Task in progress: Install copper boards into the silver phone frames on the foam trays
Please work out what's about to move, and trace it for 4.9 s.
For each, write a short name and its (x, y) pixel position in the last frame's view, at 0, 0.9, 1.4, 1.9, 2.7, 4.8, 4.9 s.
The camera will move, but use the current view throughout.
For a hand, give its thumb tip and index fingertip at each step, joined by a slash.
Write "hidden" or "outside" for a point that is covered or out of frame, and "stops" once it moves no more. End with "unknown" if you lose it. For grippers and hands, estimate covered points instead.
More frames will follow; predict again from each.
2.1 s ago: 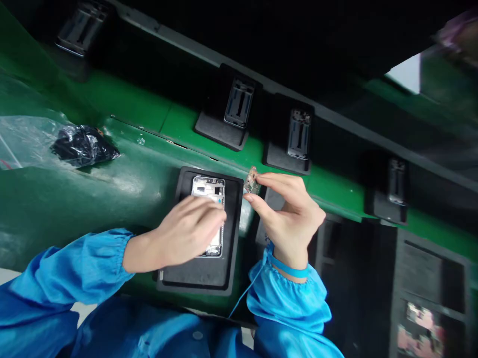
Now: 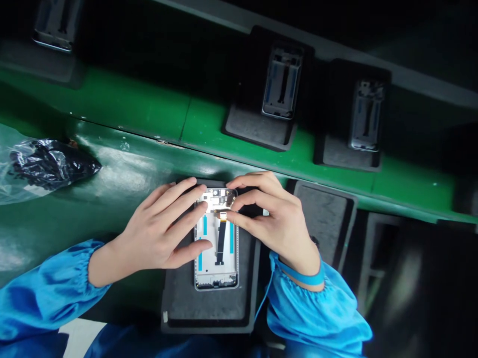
black foam tray with silver phone frame: (211, 257) (210, 256) (205, 193) (248, 174) (350, 129) stops
black foam tray with silver phone frame: (270, 89) (270, 89) (270, 89) (270, 89) (283, 101) (216, 265) (216, 265)
copper circuit board: (217, 200) (219, 211) (245, 129) hidden hidden hidden hidden
left hand: (208, 244)/(213, 208) (177, 233)/(174, 199) (182, 143)/(148, 90) unknown
right hand: (223, 212)/(232, 211) (260, 216)/(258, 205) (347, 245)/(336, 235) (305, 240)/(302, 233) (381, 261)/(351, 247) unknown

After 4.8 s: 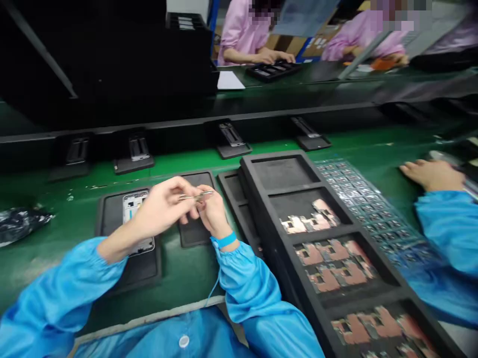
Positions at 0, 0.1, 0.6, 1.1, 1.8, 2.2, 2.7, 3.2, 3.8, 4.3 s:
copper circuit board: (194, 196) (151, 208) (121, 217) (119, 223) (120, 228) (123, 224) (120, 220) (129, 220) (140, 181) (137, 198)
left hand: (202, 200)/(193, 200) (156, 208)/(147, 208) (123, 218)/(120, 217) (125, 228)/(123, 222) (126, 233)/(127, 224) (126, 235)/(125, 225) (119, 221)/(121, 215) (115, 218)/(132, 206) (140, 210)/(143, 209) (143, 235)/(149, 234)

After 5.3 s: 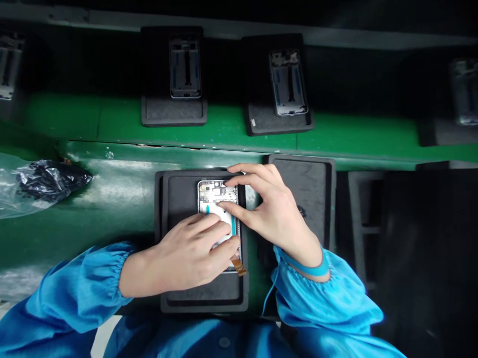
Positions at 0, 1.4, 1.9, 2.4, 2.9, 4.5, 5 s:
black foam tray with silver phone frame: (204, 239) (204, 239) (198, 240) (136, 138) hidden (185, 115) (185, 115)
copper circuit board: (218, 192) (218, 187) (216, 196) (166, 79) hidden hidden hidden
left hand: (227, 247)/(232, 241) (204, 220)/(210, 199) (159, 234)/(159, 215) (94, 105)/(87, 92) unknown
right hand: (221, 200)/(226, 187) (228, 193)/(238, 193) (238, 195)/(245, 193) (330, 206)/(318, 192) (292, 207)/(286, 202) (401, 244)/(335, 219) (348, 199)/(329, 202)

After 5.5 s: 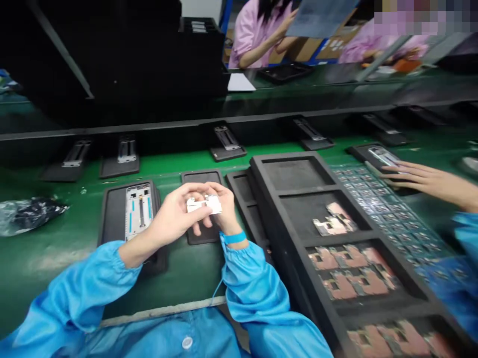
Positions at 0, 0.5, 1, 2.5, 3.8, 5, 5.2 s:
copper circuit board: (204, 205) (138, 213) (133, 217) (135, 212) (118, 213) (137, 172) (136, 176)
left hand: (216, 207)/(212, 193) (152, 216)/(151, 205) (146, 220)/(150, 211) (143, 219)/(144, 216) (122, 202)/(127, 201) (141, 201)/(145, 199) (137, 204)/(142, 204)
right hand: (200, 185)/(198, 188) (157, 204)/(158, 209) (154, 213)/(149, 212) (154, 215)/(147, 210) (123, 223)/(129, 217) (145, 182)/(144, 173) (144, 185)/(142, 177)

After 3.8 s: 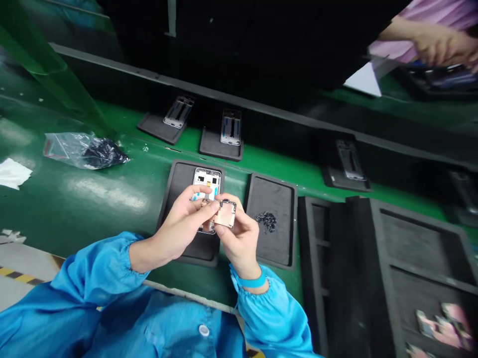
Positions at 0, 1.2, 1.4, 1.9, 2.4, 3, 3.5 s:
copper circuit board: (219, 214) (225, 161) (220, 165) (209, 176) stops
left hand: (225, 202)/(212, 192) (207, 188)/(210, 187) (211, 195)/(215, 196) (212, 220)/(212, 222) (212, 219)/(212, 222) (211, 222)/(211, 224) (213, 221)/(211, 219)
right hand: (214, 224)/(212, 213) (225, 171)/(227, 160) (220, 174)/(222, 163) (209, 181)/(210, 175) (211, 180)/(210, 174) (209, 182)/(216, 173) (209, 183)/(221, 182)

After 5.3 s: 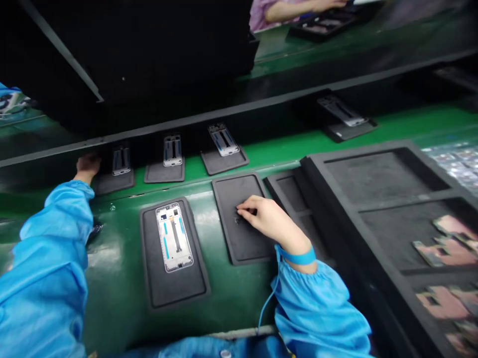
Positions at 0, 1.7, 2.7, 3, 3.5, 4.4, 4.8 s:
black foam tray with silver phone frame: (116, 166) (140, 172) stops
copper circuit board: hidden (468, 269) (275, 247) (175, 256) (168, 249) (173, 251) (173, 251)
right hand: (240, 212)/(236, 211) (221, 210)/(220, 207) (225, 214)/(221, 208) (201, 233)/(201, 236) (185, 239)/(185, 242) (191, 245)/(184, 246) (191, 246)/(184, 246)

